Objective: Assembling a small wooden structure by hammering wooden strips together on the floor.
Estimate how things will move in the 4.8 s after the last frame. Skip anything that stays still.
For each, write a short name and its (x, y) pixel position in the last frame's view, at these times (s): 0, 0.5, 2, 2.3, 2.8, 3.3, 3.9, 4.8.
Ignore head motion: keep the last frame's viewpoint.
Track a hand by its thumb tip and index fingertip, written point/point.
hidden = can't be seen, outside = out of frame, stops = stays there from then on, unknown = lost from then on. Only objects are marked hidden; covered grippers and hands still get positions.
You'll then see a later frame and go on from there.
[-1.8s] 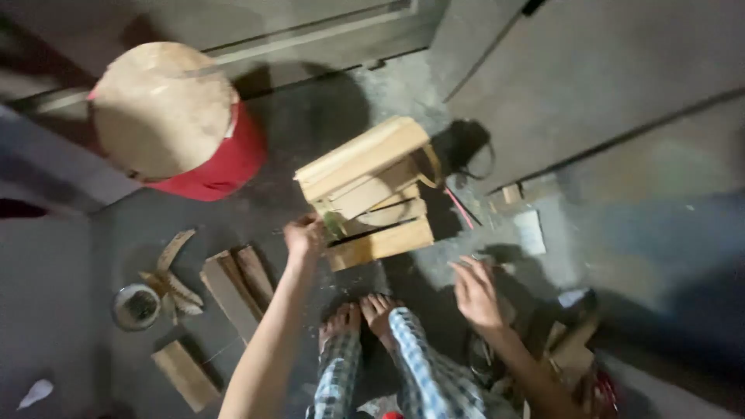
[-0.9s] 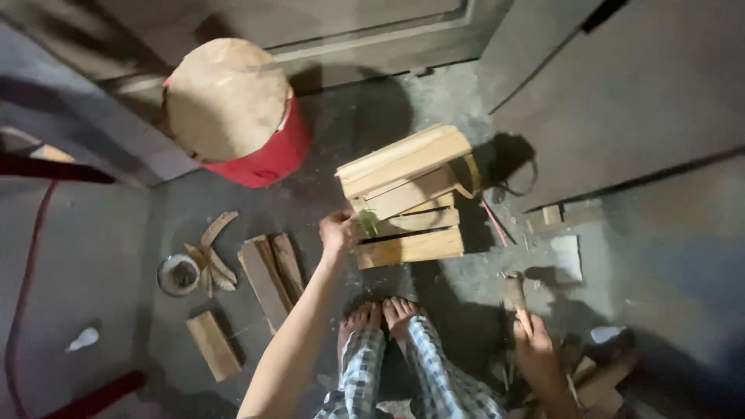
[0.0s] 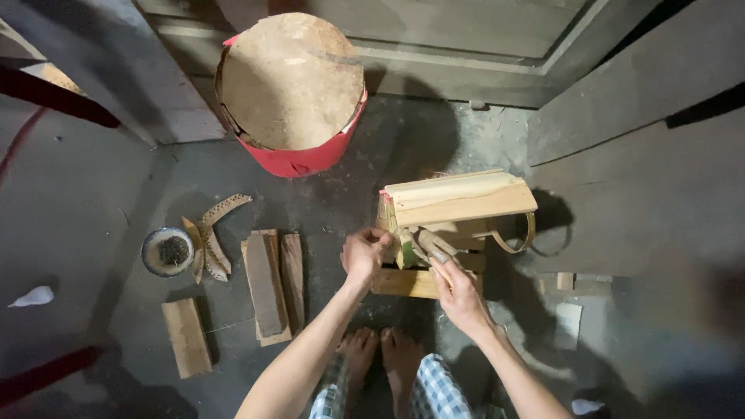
claw hammer with wooden handle: (439, 257) (443, 262) (443, 263) (456, 266) (439, 256) (448, 261) stops
right hand: (437, 276)/(430, 254) (436, 277)/(428, 261) (442, 278)/(435, 261) (456, 284)/(452, 267) (436, 276)/(429, 254) (446, 280)/(441, 255) stops

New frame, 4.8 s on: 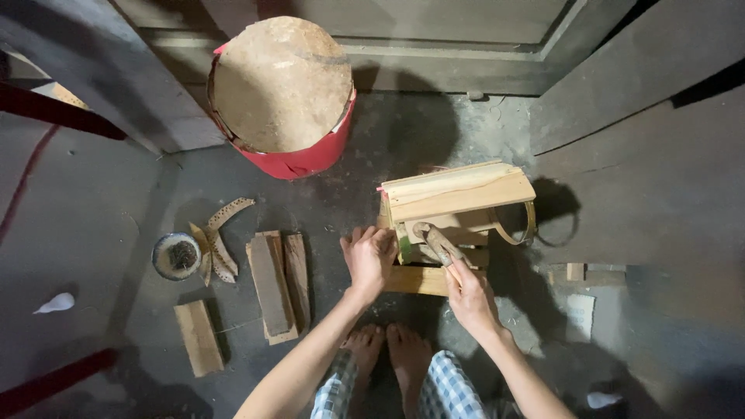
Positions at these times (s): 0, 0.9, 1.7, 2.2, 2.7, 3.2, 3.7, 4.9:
claw hammer with wooden handle: (446, 255) (440, 258) (434, 257) (435, 256) (473, 276) (504, 378) (508, 386) (508, 386)
right hand: (449, 275)/(444, 255) (439, 276)/(434, 257) (439, 274)/(430, 254) (440, 272)/(432, 255) (467, 300)/(467, 283) (396, 343)/(398, 330) (512, 238)/(516, 229) (507, 232)/(506, 220)

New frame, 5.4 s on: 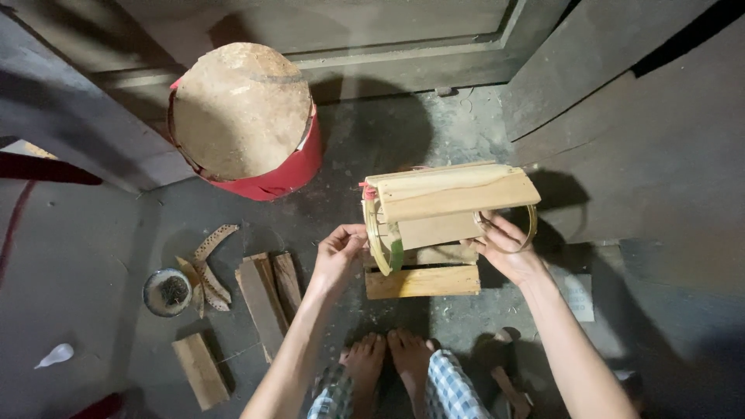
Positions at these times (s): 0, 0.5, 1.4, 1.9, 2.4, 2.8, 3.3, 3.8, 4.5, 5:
slatted wooden structure with bamboo hoops: (446, 209) (439, 212) (432, 216) (425, 210) (403, 216) (394, 217) (394, 217) (399, 215) (395, 216) (386, 214)
left hand: (364, 238)/(368, 231) (352, 230)/(362, 215) (358, 230)/(363, 224) (363, 232)/(364, 225) (345, 227)/(349, 226) (338, 234)/(341, 229) (339, 229)/(336, 224) (340, 235)/(337, 231) (337, 237)/(332, 235) (429, 267)/(441, 258)
right hand: (485, 226)/(484, 213) (479, 227)/(475, 212) (467, 234)/(466, 214) (470, 229)/(470, 213) (448, 232)/(451, 232) (447, 235)/(449, 230) stops

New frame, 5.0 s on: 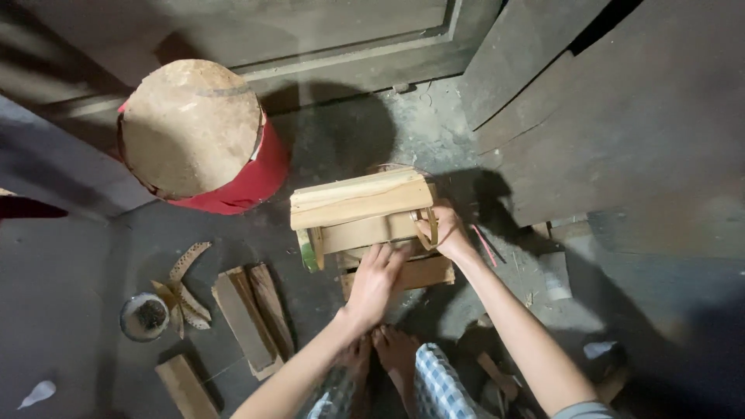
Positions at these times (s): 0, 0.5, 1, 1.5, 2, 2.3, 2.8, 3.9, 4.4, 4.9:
claw hammer with wooden handle: (489, 363) (489, 363) (489, 363) (489, 363) (498, 361) (503, 270) (460, 248) (464, 241) (495, 254) (498, 290)
left hand: (399, 262)/(410, 252) (407, 241)/(415, 232) (416, 254)/(418, 233) (411, 253)/(418, 232) (412, 250)/(419, 228) (416, 259)/(417, 229) (407, 247)/(415, 236) (412, 260)/(411, 237) (405, 247)/(412, 237) (403, 254)/(414, 229)
right hand: (418, 226)/(421, 220) (419, 230)/(422, 227) (425, 226)/(424, 223) (470, 405)/(478, 364) (501, 375)/(495, 366) (497, 289)/(502, 266) (464, 260)/(449, 243) (463, 254)/(455, 243) (493, 271)/(490, 260) (498, 310)/(506, 279)

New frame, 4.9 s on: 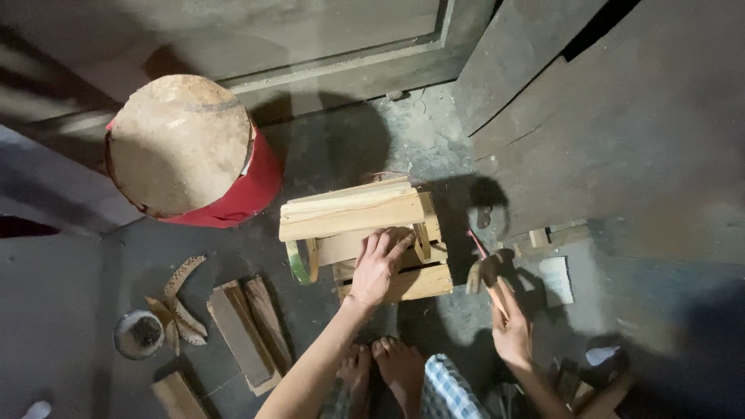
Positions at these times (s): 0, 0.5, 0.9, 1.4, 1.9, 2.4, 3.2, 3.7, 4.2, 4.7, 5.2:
claw hammer with wooden handle: (495, 292) (465, 245) (452, 243) (447, 243) (440, 246) (440, 248) (440, 248) (441, 245) (496, 269) (509, 332) (499, 336)
right hand: (495, 312)/(502, 280) (467, 246)/(457, 226) (457, 250)/(451, 228) (451, 249)/(445, 231) (439, 252)/(434, 222) (439, 254)/(432, 226) (441, 253)/(435, 225) (444, 250)/(439, 220) (498, 275)/(506, 248) (509, 339)/(515, 315) (421, 235)/(420, 222)

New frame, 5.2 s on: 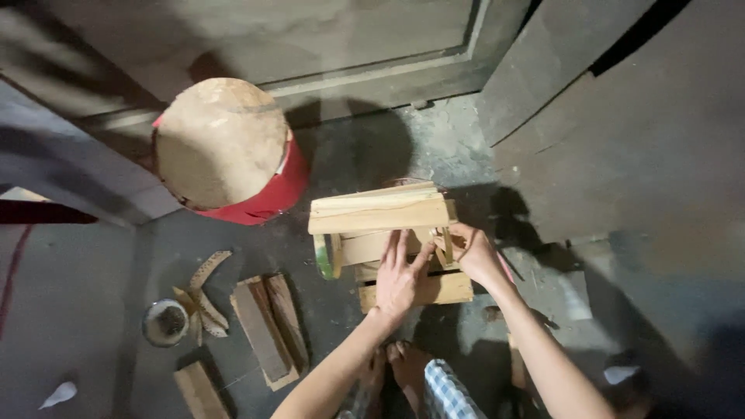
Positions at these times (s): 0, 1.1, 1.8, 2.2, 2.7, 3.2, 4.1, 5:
slatted wooden structure with bamboo hoops: (380, 225) (392, 224) (384, 223) (411, 231) (422, 221) (427, 223) (421, 221) (412, 218)
left hand: (428, 262)/(434, 246) (310, 249)/(309, 249) (343, 246)/(337, 247) (350, 253)/(353, 243) (356, 247)/(357, 239) (351, 252)/(349, 241) (354, 250)/(352, 243) (343, 246)/(342, 238)
right hand: (441, 244)/(441, 232) (436, 240)/(436, 236) (439, 240)/(443, 235) (455, 241)/(464, 240) (461, 238)/(465, 233) (462, 239)/(463, 232) (462, 236)/(464, 234) (374, 273)/(362, 246)

